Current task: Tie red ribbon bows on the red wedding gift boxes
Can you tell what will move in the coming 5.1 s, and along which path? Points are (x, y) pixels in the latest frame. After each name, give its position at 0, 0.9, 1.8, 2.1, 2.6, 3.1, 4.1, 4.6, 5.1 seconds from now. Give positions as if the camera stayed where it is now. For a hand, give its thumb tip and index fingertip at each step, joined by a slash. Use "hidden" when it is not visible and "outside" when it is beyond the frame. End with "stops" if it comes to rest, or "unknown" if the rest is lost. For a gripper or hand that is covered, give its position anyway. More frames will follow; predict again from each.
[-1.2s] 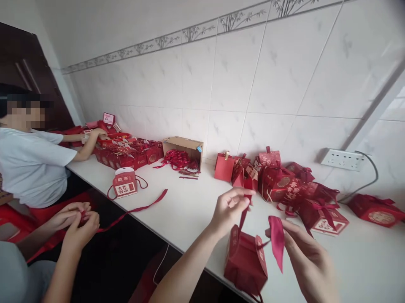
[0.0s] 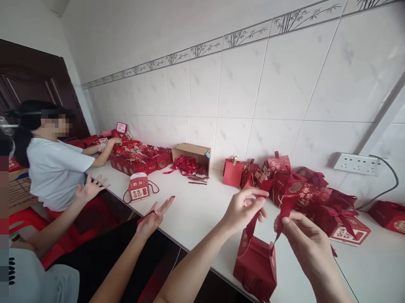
red wedding gift box: (256, 268) (267, 244) (263, 241) (264, 239) (260, 249) (258, 254) (259, 257) stops
red satin ribbon: (282, 215) (270, 200) (270, 211) (268, 209) (261, 229) (259, 243) (260, 250) (260, 251) (260, 254)
left hand: (268, 199)/(271, 197) (274, 193)/(273, 196) (268, 208)/(279, 214) (261, 206)/(269, 205) (224, 207)/(221, 211) (215, 218)/(210, 224) (229, 232)/(225, 222) (248, 240)/(236, 246) (245, 241)/(232, 245)
right hand: (281, 217)/(280, 218) (289, 201)/(284, 200) (276, 218)/(268, 208) (284, 213)/(279, 205) (329, 250)/(332, 248) (351, 285)/(356, 289) (310, 268)/(310, 275) (282, 257)/(284, 276) (284, 264)/(284, 281)

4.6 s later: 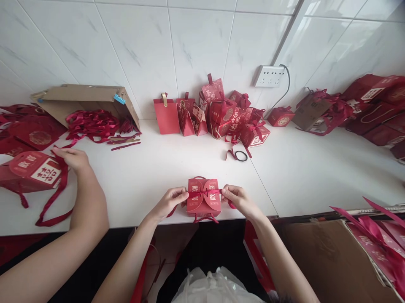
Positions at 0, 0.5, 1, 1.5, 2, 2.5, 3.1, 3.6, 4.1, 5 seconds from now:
left hand: (190, 193)/(181, 203) (188, 193)/(178, 201) (191, 194)/(180, 204) (187, 194)/(193, 196) (200, 181)/(207, 186) (203, 177)/(203, 181) (198, 192)/(203, 192) (201, 189)/(201, 193) (201, 184)/(201, 189) (201, 182)/(202, 187)
right hand: (221, 189)/(223, 200) (222, 192)/(223, 202) (212, 193)/(204, 197) (206, 188)/(200, 191) (205, 188)/(200, 186) (203, 189)/(208, 183) (205, 189)/(211, 187) (208, 190)/(209, 192) (209, 189)/(208, 191) (209, 198)/(207, 197)

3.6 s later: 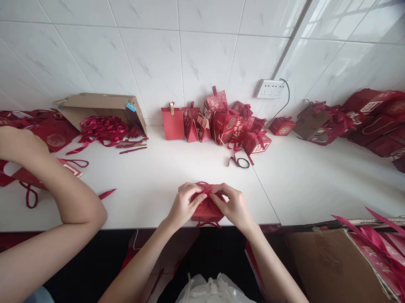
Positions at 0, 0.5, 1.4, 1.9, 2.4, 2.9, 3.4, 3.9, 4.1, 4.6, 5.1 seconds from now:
red wedding gift box: (207, 207) (207, 208) (206, 209) (207, 210) (206, 213) (208, 213) (209, 215) (209, 207) stops
red satin ribbon: (207, 192) (207, 192) (207, 194) (208, 194) (207, 195) (209, 195) (210, 196) (209, 200) stops
left hand: (205, 192)/(205, 197) (205, 188)/(205, 193) (205, 186)/(206, 191) (206, 191)/(206, 194) (206, 194)/(205, 197) (206, 195)/(205, 197) (203, 193)/(202, 196) (198, 201)/(197, 206) (200, 205)/(199, 211) (199, 204)/(198, 208) (196, 200)/(193, 207)
right hand: (212, 194)/(212, 196) (212, 193)/(212, 195) (213, 202)/(211, 201) (212, 201)/(209, 201) (213, 203)/(207, 203) (215, 204)/(209, 205) (218, 203)/(212, 204) (229, 205)/(224, 202) (224, 203)/(229, 216) (216, 199)/(221, 208) (223, 197)/(226, 206)

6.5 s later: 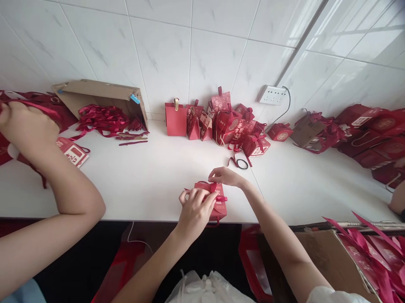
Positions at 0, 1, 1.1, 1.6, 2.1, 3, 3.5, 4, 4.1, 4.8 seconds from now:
left hand: (212, 198)/(216, 195) (211, 199)/(213, 197) (210, 199)/(213, 196) (209, 198)/(213, 196) (209, 198)/(213, 198) (209, 198)/(212, 197) (209, 198)/(212, 197) (209, 198)/(213, 197) (209, 197)/(213, 195) (199, 194)/(190, 205)
right hand: (209, 177)/(210, 178) (201, 178)/(204, 182) (201, 178)/(203, 182) (212, 171)/(210, 182) (207, 170)/(208, 174) (210, 174)/(209, 174) (199, 178)/(202, 181) (203, 174)/(204, 179) (213, 170)/(211, 175) (222, 193)/(230, 206)

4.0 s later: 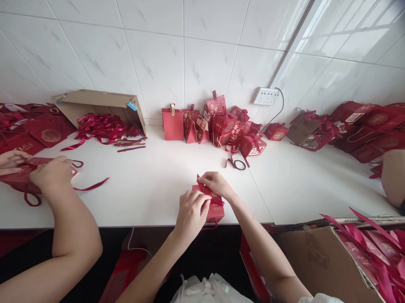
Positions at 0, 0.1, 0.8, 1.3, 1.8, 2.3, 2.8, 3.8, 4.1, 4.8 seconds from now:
red wedding gift box: (211, 205) (211, 205) (208, 205) (208, 204) (208, 205) (207, 204) (209, 206) (217, 208) (226, 204) (228, 213)
red satin ribbon: (210, 195) (208, 193) (208, 196) (208, 197) (207, 197) (208, 196) (208, 196) (220, 197) (227, 197) (230, 205)
left hand: (207, 200)/(211, 200) (207, 200)/(211, 198) (197, 197)/(189, 208) (196, 196)/(186, 207) (189, 190)/(188, 200) (203, 179)/(200, 185) (206, 179)/(202, 182) (204, 194)/(216, 193) (216, 216)/(220, 198) (219, 198)/(219, 197)
right hand: (200, 177)/(202, 182) (209, 173)/(209, 178) (219, 195)/(228, 208) (222, 195)/(228, 206) (231, 185)/(229, 199) (208, 177)/(212, 184) (208, 179)/(210, 184) (223, 227)/(213, 220) (253, 209)/(240, 202) (246, 199)/(244, 205)

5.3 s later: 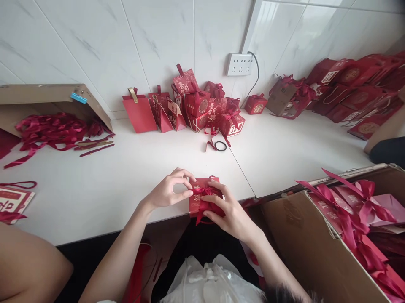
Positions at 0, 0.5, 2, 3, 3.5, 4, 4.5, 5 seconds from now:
red wedding gift box: (205, 198) (205, 197) (202, 193) (196, 191) (193, 190) (192, 190) (202, 201) (206, 200)
left hand: (193, 192)/(192, 195) (201, 184)/(196, 191) (194, 191)/(196, 190) unknown

